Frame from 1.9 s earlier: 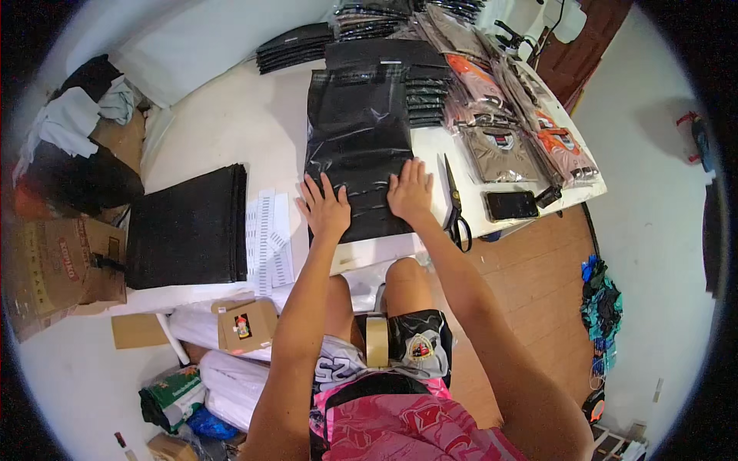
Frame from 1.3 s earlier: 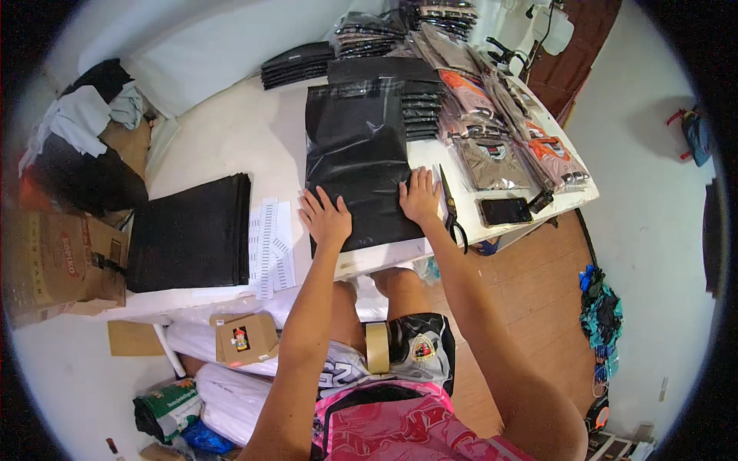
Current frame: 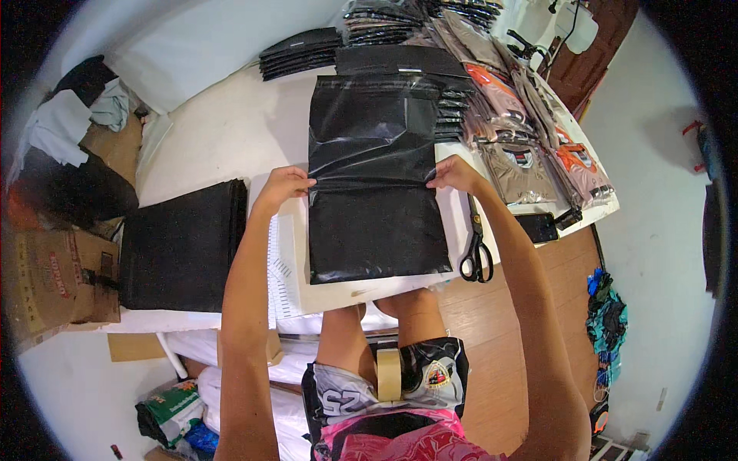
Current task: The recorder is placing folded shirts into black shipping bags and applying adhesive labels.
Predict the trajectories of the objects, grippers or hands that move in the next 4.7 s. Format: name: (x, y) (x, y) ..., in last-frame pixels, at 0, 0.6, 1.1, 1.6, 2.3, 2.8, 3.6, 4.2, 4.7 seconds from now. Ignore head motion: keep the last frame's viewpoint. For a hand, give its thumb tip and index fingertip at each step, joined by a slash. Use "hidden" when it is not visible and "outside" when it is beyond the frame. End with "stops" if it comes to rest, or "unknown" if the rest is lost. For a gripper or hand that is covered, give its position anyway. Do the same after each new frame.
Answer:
black plastic shipping bag: (374, 184) (376, 185) (376, 189) (376, 188) (378, 185) (380, 210) (383, 235) (384, 249) (383, 242)
left hand: (314, 181)/(309, 180) (313, 182)/(307, 190) (315, 186)/(309, 185) (311, 194)/(310, 186) (317, 174)/(316, 170) (324, 219)/(324, 212) (308, 247)/(309, 241) (312, 260)/(314, 253) (309, 256)/(309, 241)
right hand: (430, 188)/(425, 181) (430, 178)/(434, 177) (431, 186)/(434, 178) (436, 185)/(436, 180) (425, 171)/(433, 162) (441, 205)/(443, 193) (455, 229)/(453, 226) (451, 246)/(445, 237) (453, 243)/(451, 226)

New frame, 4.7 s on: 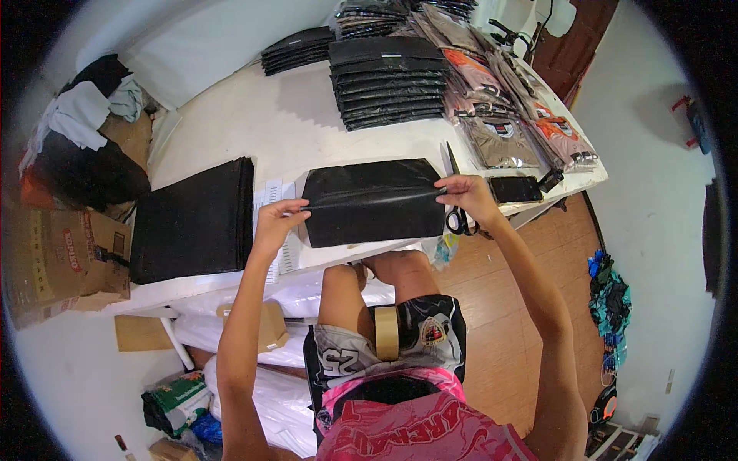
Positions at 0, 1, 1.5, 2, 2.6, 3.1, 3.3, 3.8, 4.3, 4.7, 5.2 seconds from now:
left hand: (308, 218)/(308, 205) (304, 222)/(304, 223) (311, 199)/(307, 201) (311, 224)/(307, 226) (314, 230)/(309, 229) (324, 234)/(321, 222) (326, 235)/(327, 225) (320, 238)/(323, 229) (324, 217)/(327, 207) (364, 192)/(356, 170) (338, 194)/(316, 176)
right hand: (439, 202)/(436, 187) (444, 215)/(443, 209) (441, 213)/(440, 209) (440, 205)/(441, 201) (438, 220)/(441, 210) (438, 225)/(437, 214) (438, 222)/(437, 217) (432, 224)/(433, 219) (373, 201)/(382, 174) (378, 196)/(389, 170) (386, 197)/(409, 173)

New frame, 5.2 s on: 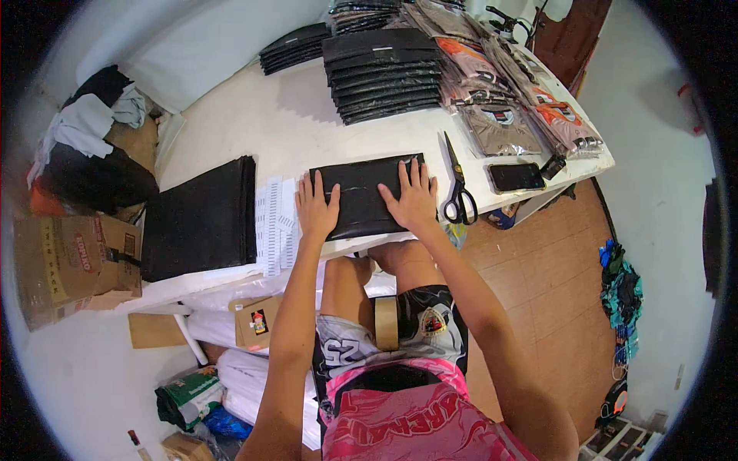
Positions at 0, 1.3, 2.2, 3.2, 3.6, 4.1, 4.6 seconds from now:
left hand: (336, 186)/(314, 170) (394, 274)/(390, 284) (388, 281)/(384, 278) (375, 283)/(370, 261) (378, 284)/(372, 264) (398, 300)/(365, 261) (406, 303)/(373, 274)
right hand: (383, 187)/(406, 162) (424, 275)/(422, 268) (422, 275)/(420, 268) (400, 275)/(397, 259) (389, 276)/(376, 274) (390, 279)/(376, 266) (387, 263)/(379, 251)

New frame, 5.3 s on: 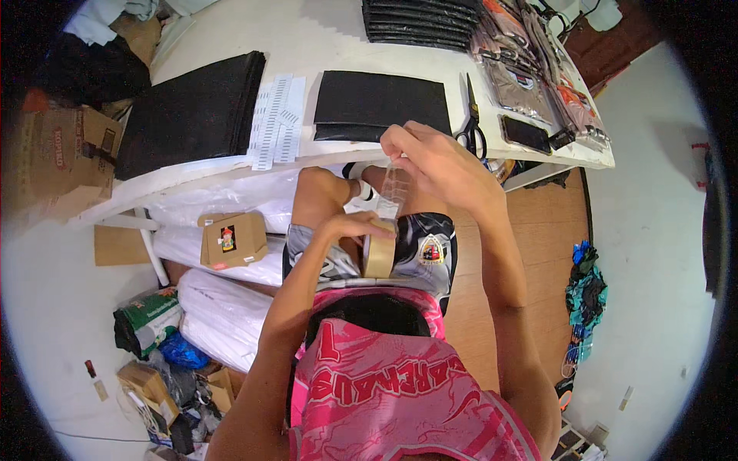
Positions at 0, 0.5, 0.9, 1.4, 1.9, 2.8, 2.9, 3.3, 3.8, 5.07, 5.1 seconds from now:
roll of clear packing tape: (379, 249) (379, 249) (377, 244) (377, 235) (377, 218) (379, 249) stops
large black scissors: (473, 116) (473, 116) (473, 116) (473, 116) (473, 116) (473, 116) (473, 116) (479, 119) (494, 150) (464, 186) (464, 186)
left hand: (390, 242)/(381, 220) (388, 264)/(372, 219) (387, 247)/(361, 222) (336, 230)/(335, 222) (359, 223)/(363, 208) (371, 225)/(353, 206) (385, 180)/(367, 161) (376, 150)/(375, 148) (375, 133)/(379, 137) (399, 137)/(406, 147) (399, 137)/(406, 147)
right hand: (401, 163)/(397, 149) (405, 158)/(404, 146) (398, 151)/(396, 138) (399, 202)/(399, 191) (424, 178)/(425, 166) (412, 131)/(401, 118) (403, 140)/(396, 122) (479, 137)/(486, 132) (500, 172)/(495, 165) (486, 234)/(501, 201) (486, 234)/(501, 201)

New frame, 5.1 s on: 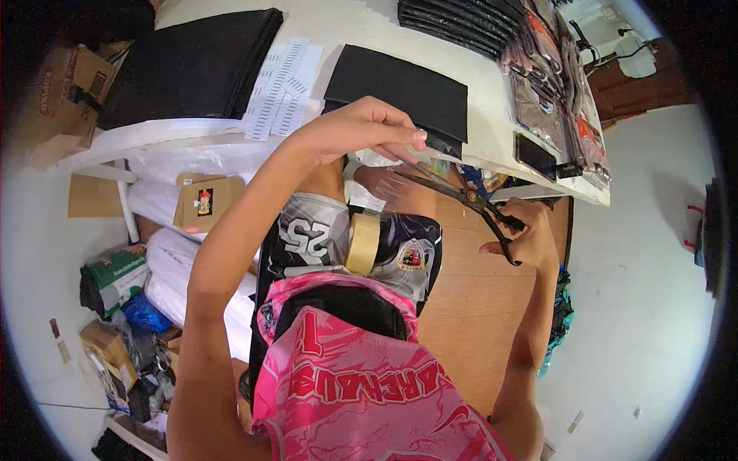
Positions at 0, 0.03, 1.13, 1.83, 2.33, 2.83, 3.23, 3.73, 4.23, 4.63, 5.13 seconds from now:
large black scissors: (470, 198) (471, 199) (465, 193) (470, 196) (474, 193) (450, 165) (439, 160) (436, 159) (447, 152) (470, 152) (371, 208)
short piece of clear tape: hidden hidden hidden hidden (387, 98) (382, 171) (397, 169) (398, 168) (398, 163) (390, 157) (281, 148)
left hand: (419, 136)/(421, 146) (419, 136)/(421, 147) (419, 134)/(420, 142) (420, 131)/(422, 141) (371, 99)/(380, 100) (366, 195)/(375, 171) (381, 202)/(390, 172) (383, 203)/(393, 168) (386, 199)/(392, 164) (382, 191)/(384, 157) (283, 163)/(248, 142)
right hand: (482, 252)/(503, 221) (482, 252)/(503, 221) (482, 241)/(501, 219) (485, 246)/(504, 221) (483, 236)/(501, 220) (460, 202)/(482, 192) (458, 197)/(471, 182) (457, 195)/(471, 182) (467, 185)/(476, 170) (474, 188)/(491, 186) (377, 246)/(393, 242)

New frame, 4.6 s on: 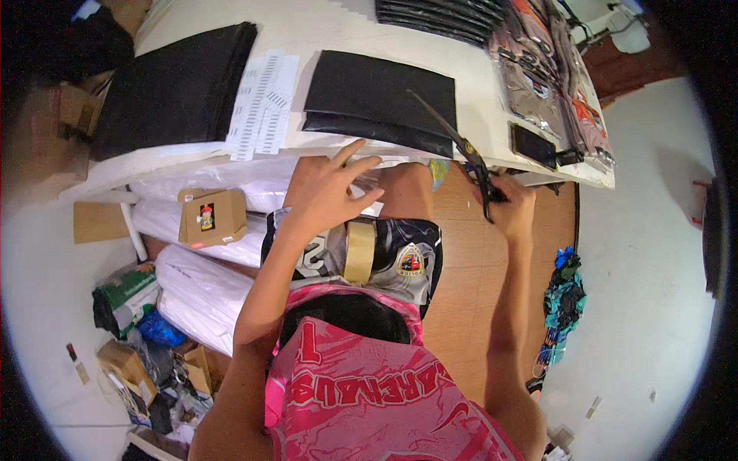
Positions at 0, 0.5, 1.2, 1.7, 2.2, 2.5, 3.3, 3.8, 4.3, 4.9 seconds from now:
large black scissors: (468, 150) (370, 214) (356, 236) (362, 227) (376, 220) (379, 219) (391, 223) stops
small white printed label sheet: (276, 101) (276, 101) (279, 92) (269, 87) (315, 111) (347, 124) (356, 132) (358, 134) (362, 135) (364, 135)
short piece of clear tape: (384, 163) (273, 161) hidden hidden hidden (323, 90) (313, 95) (315, 93) (318, 94) (324, 94)
left hand: (378, 197)/(378, 162) (275, 177)/(240, 158) (287, 109)/(258, 58) (268, 104)/(248, 64) (300, 129)/(264, 95) (332, 140)/(281, 98) (344, 148)/(285, 99) (345, 149)/(290, 99) (350, 153)/(296, 100) (351, 153)/(301, 100)
right hand: (474, 188)/(492, 184) (378, 253)/(393, 247) (364, 269)/(382, 265) (369, 264)/(383, 257) (365, 284)/(386, 274) (367, 293)/(388, 277) stops

